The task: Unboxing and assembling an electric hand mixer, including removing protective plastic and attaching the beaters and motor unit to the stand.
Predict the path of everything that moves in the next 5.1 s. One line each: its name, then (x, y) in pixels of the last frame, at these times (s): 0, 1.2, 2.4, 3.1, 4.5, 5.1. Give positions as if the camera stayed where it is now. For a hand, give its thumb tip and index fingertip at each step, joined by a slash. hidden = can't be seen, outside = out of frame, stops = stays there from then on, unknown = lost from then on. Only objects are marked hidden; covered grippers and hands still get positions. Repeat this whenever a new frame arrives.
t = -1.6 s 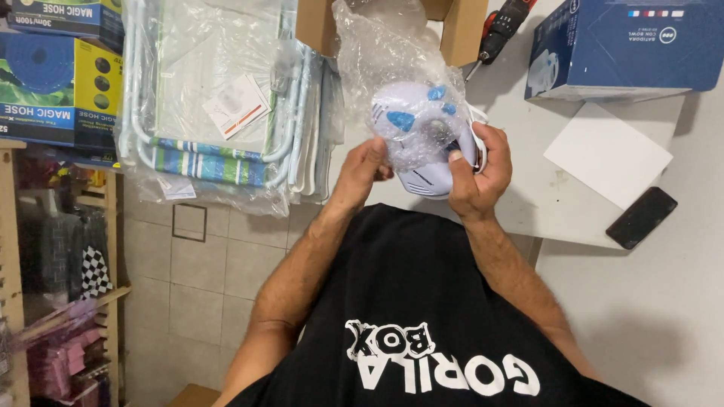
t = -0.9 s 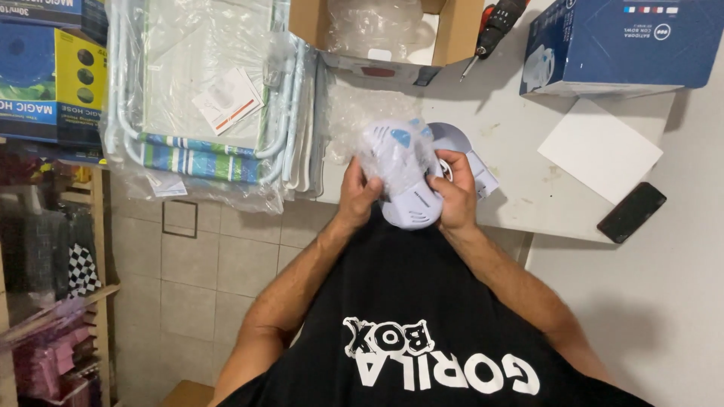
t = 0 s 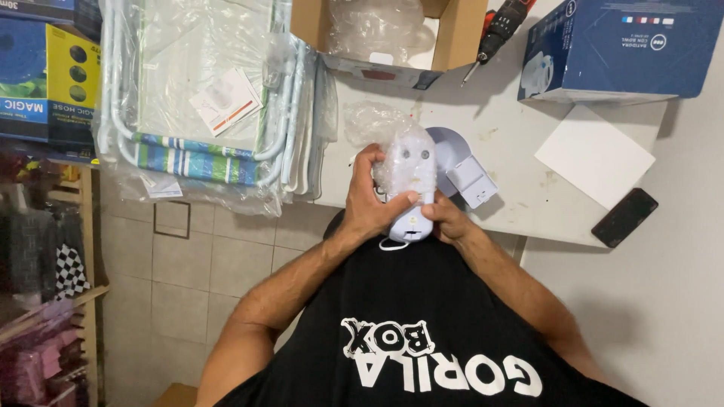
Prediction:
white hand mixer motor unit: (411, 184) (450, 177) (458, 172) (457, 172) (439, 159) (449, 160)
clear bubble wrap bag: (390, 149) (433, 103) (443, 95) (434, 112) (413, 115) (438, 93)
left hand: (414, 195)/(382, 157) (386, 154)/(389, 153) (391, 123)/(393, 122) (409, 139)/(386, 130) (384, 151)/(376, 133) (391, 143)/(387, 133)
right hand: (423, 209)/(402, 179) (493, 194)/(449, 166) (512, 229)/(474, 197) (473, 190)/(439, 161) (456, 182)/(425, 144) (482, 175)/(440, 123)

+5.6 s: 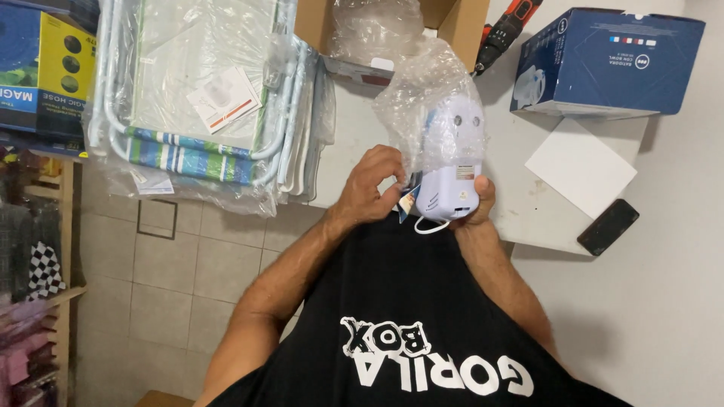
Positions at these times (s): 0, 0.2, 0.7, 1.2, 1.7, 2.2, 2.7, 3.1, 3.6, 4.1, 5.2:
white hand mixer motor unit: (450, 161) (457, 154) (448, 154) (442, 133) (391, 133) (368, 121) (381, 124) (372, 118) (400, 147) (379, 129) (443, 115)
clear bubble wrap bag: (432, 107) (441, 103) (435, 110) (436, 101) (389, 96) (371, 102) (385, 105) (369, 99) (405, 110) (384, 108) (444, 108)
left hand: (406, 182)/(399, 183) (417, 175)/(407, 160) (421, 166)/(420, 167) (446, 202)/(406, 131) (395, 170)/(367, 110) (365, 149)/(352, 108) (364, 154)/(367, 116) (357, 139)/(362, 113) (379, 175)/(385, 129) (367, 155)/(364, 125) (383, 161)/(392, 150)
right hand: (485, 181)/(452, 143) (482, 179)/(452, 144) (465, 169)/(437, 153) (427, 173)/(485, 117) (430, 141)/(439, 142) (392, 196)/(404, 197) (454, 164)/(422, 142) (418, 166)/(421, 141) (428, 150)/(451, 115) (428, 171)/(429, 176) (438, 177)/(456, 137)

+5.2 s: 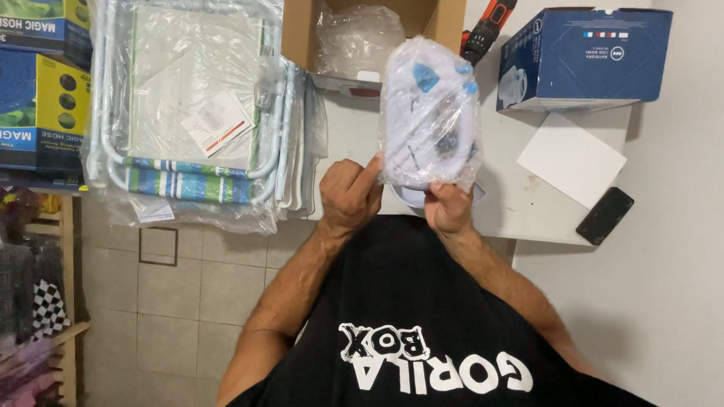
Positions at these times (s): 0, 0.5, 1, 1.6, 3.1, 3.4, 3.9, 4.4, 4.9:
white hand mixer motor unit: (430, 122) (389, 124) (397, 146) (412, 186) (416, 240) (416, 229) (410, 240) (405, 238) (387, 227)
clear bubble wrap bag: (430, 115) (385, 113) (392, 143) (408, 190) (419, 244) (422, 232) (419, 230) (416, 223) (394, 220)
left hand: (377, 170)/(384, 160) (392, 165)/(377, 114) (429, 198)/(409, 148) (364, 200)/(403, 174) (385, 241)/(408, 206) (386, 203)/(385, 198) (394, 220)/(404, 203) (388, 220)/(384, 216) (370, 186)/(371, 184)
right hand: (431, 181)/(445, 141) (411, 190)/(443, 142) (408, 184)/(438, 129) (436, 179)/(446, 123) (449, 255)/(467, 260) (462, 247)/(488, 263) (454, 231)/(494, 245) (443, 240)/(484, 250) (430, 238)/(460, 257)

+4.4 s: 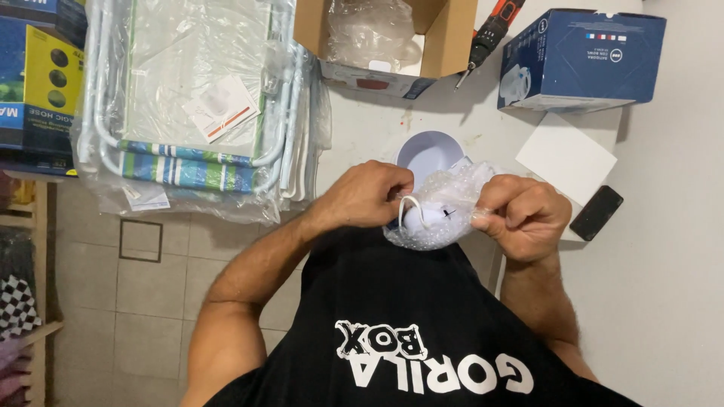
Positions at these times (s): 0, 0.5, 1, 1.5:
white hand mixer motor unit: (428, 220) (409, 210) (444, 208) (548, 239)
clear bubble wrap bag: (439, 206) (416, 203) (455, 211) (540, 235)
left hand: (406, 205)/(402, 201) (390, 170)/(390, 168) (423, 159)/(423, 157) (567, 207)/(572, 202)
right hand: (473, 220)/(514, 229) (456, 219)/(486, 238) (499, 237)/(517, 263) (528, 251)/(589, 215)

